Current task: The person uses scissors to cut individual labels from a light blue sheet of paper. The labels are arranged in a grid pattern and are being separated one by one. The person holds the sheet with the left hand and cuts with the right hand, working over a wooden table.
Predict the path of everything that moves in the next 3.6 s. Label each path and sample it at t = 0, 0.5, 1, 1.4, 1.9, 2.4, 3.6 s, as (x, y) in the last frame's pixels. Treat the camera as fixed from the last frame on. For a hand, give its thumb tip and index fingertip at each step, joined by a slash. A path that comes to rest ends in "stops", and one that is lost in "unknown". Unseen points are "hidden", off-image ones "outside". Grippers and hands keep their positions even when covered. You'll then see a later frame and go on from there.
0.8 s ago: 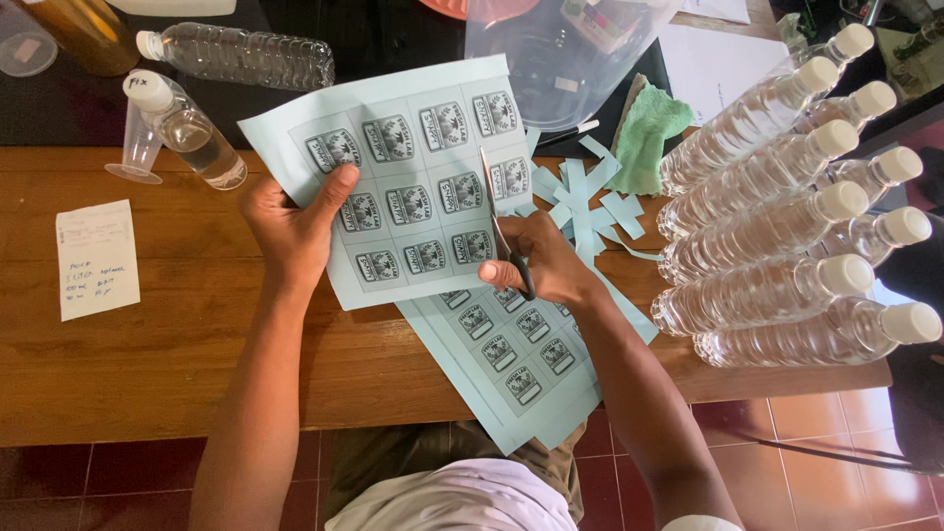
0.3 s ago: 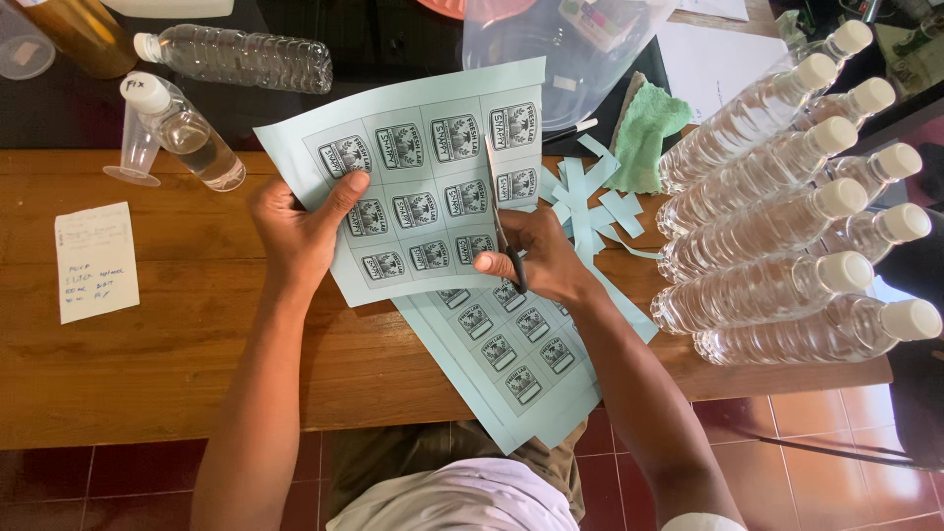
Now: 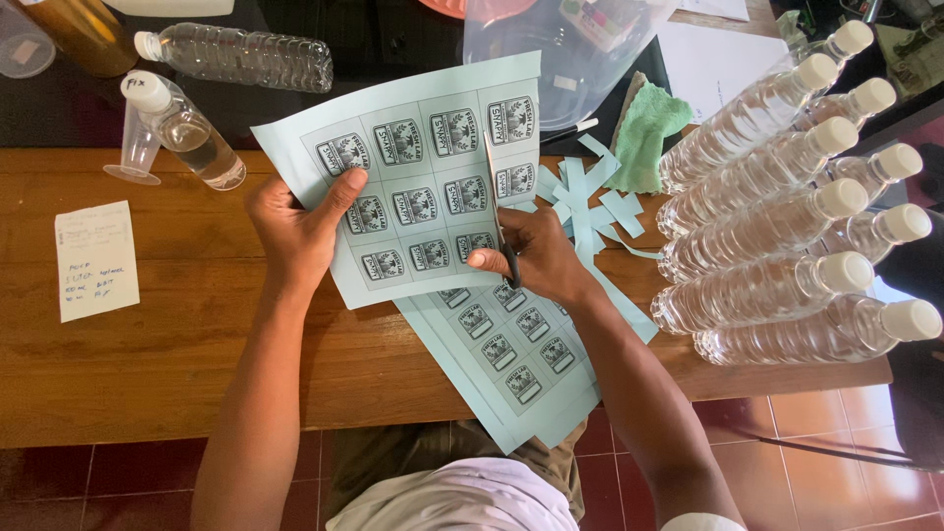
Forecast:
light blue label sheet: (409, 177) (395, 179) (380, 221) (381, 238) stops
black-handled scissors: (499, 226) (496, 237) (546, 278) (536, 296) stops
left hand: (365, 173)/(341, 201) (355, 160)/(337, 182) (356, 182)/(335, 188) (361, 211)/(343, 205) stops
right hand: (470, 257)/(467, 227) (478, 280)/(473, 252) (539, 328)/(537, 298) (528, 346)/(522, 317) (527, 346)/(526, 318) (524, 345)/(525, 317) (519, 343)/(523, 316)

